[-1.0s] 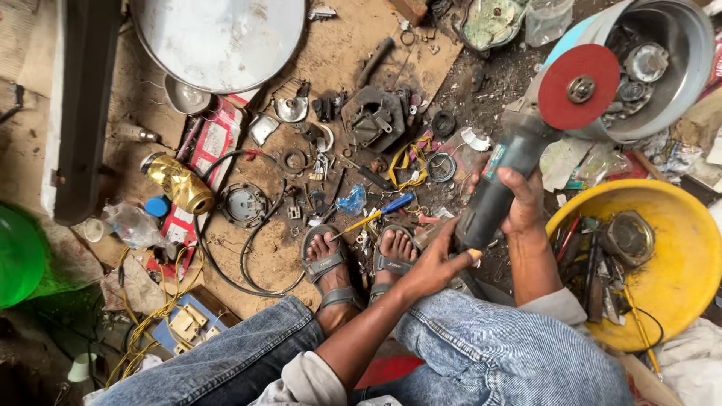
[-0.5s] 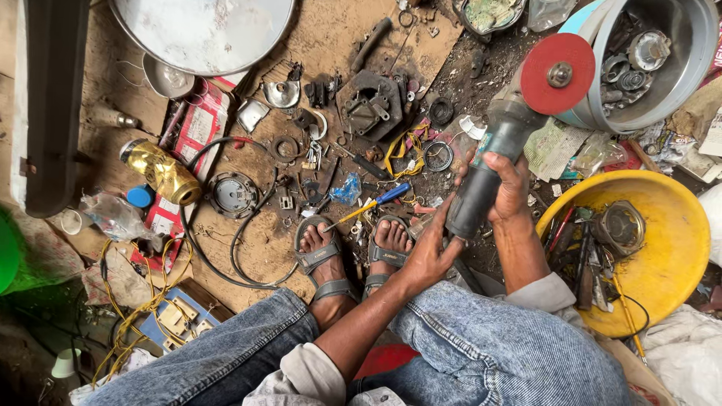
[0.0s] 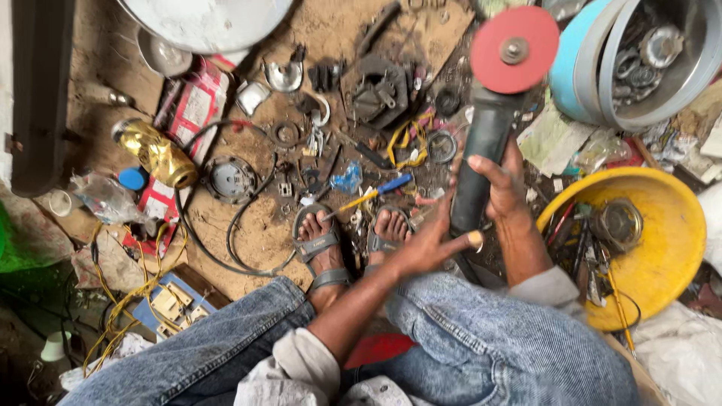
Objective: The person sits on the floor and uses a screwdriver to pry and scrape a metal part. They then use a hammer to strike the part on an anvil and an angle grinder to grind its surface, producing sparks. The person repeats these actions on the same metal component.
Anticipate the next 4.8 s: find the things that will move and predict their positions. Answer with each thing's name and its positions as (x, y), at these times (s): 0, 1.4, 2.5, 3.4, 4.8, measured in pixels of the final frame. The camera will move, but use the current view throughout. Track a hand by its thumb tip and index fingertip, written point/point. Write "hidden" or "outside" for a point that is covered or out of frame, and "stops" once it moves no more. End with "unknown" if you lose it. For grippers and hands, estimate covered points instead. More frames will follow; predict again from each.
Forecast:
angle grinder with red disc: (493, 122) (441, 133) stops
left hand: (478, 239)/(454, 182) (381, 133)/(357, 89) stops
right hand: (472, 165)/(481, 126) (435, 174)/(456, 124) (433, 173)/(454, 121) stops

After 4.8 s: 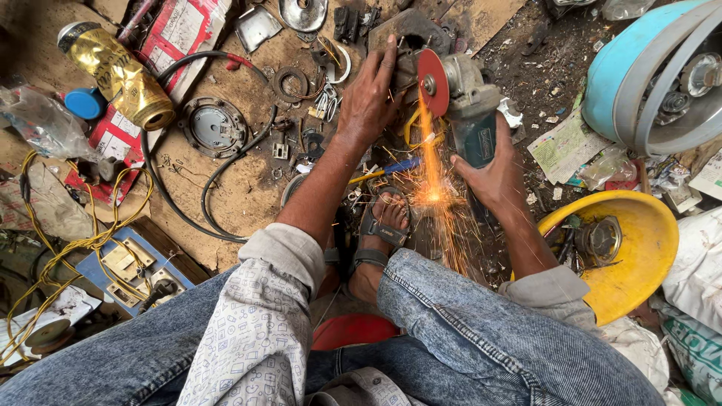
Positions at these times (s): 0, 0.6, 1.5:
angle grinder with red disc: (473, 116) (540, 124) (546, 138)
left hand: (397, 96)/(388, 39) (411, 123)/(401, 72) (501, 239)/(520, 227)
right hand: (454, 159)/(493, 106) (519, 165)/(516, 134) (538, 166)/(518, 138)

